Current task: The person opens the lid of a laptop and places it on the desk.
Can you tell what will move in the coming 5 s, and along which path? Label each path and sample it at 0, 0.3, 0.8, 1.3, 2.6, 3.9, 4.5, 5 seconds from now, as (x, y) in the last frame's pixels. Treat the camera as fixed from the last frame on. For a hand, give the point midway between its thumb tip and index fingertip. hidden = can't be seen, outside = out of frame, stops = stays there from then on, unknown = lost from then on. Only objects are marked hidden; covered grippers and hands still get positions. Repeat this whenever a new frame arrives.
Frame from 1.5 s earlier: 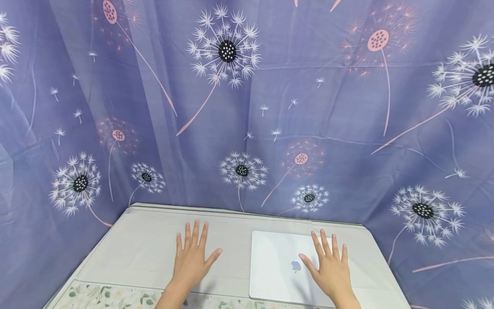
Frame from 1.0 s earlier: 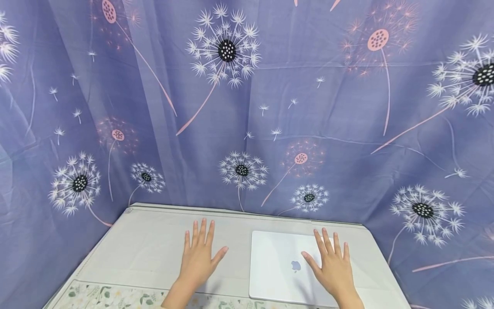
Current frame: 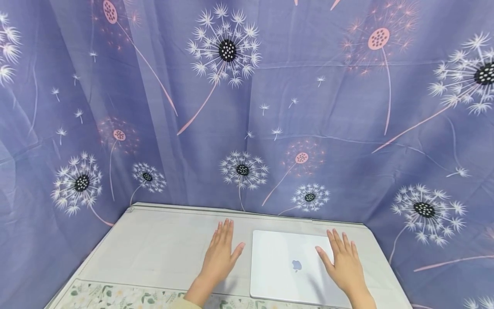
silver Apple laptop: (297, 266) (297, 266) (297, 266) (297, 266) (297, 266) (290, 265) (282, 264) (273, 264)
left hand: (240, 232) (243, 234) (247, 240) (251, 249) (259, 262) (254, 260) (245, 260) (236, 259)
right hand: (325, 240) (330, 240) (335, 245) (342, 252) (343, 264) (338, 262) (329, 262) (320, 263)

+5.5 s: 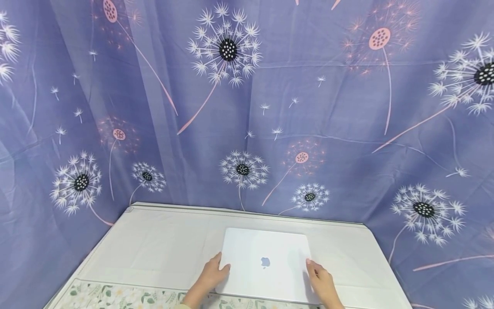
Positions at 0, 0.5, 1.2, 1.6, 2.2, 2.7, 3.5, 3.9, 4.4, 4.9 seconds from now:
silver Apple laptop: (266, 263) (258, 262) (248, 262) stops
left hand: (227, 258) (220, 258) (210, 258) (207, 259) (208, 264) (208, 270) (206, 279) stops
right hand: (312, 261) (304, 261) (293, 260) (290, 261) (269, 267) (246, 285) (244, 288) (244, 288) (243, 288) (245, 284)

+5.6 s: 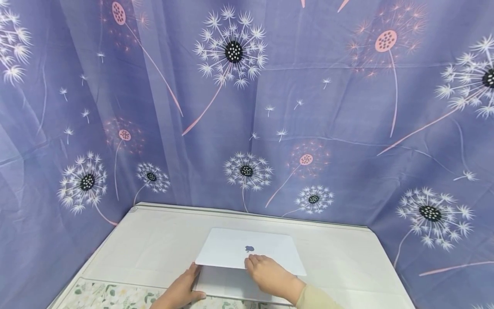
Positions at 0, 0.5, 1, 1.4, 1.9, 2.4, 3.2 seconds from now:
silver Apple laptop: (249, 259) (250, 260) (251, 257) (251, 254) (250, 251) (251, 248) (252, 245)
right hand: (254, 267) (257, 245) (255, 225) (254, 211) (257, 203) (259, 199) (257, 193)

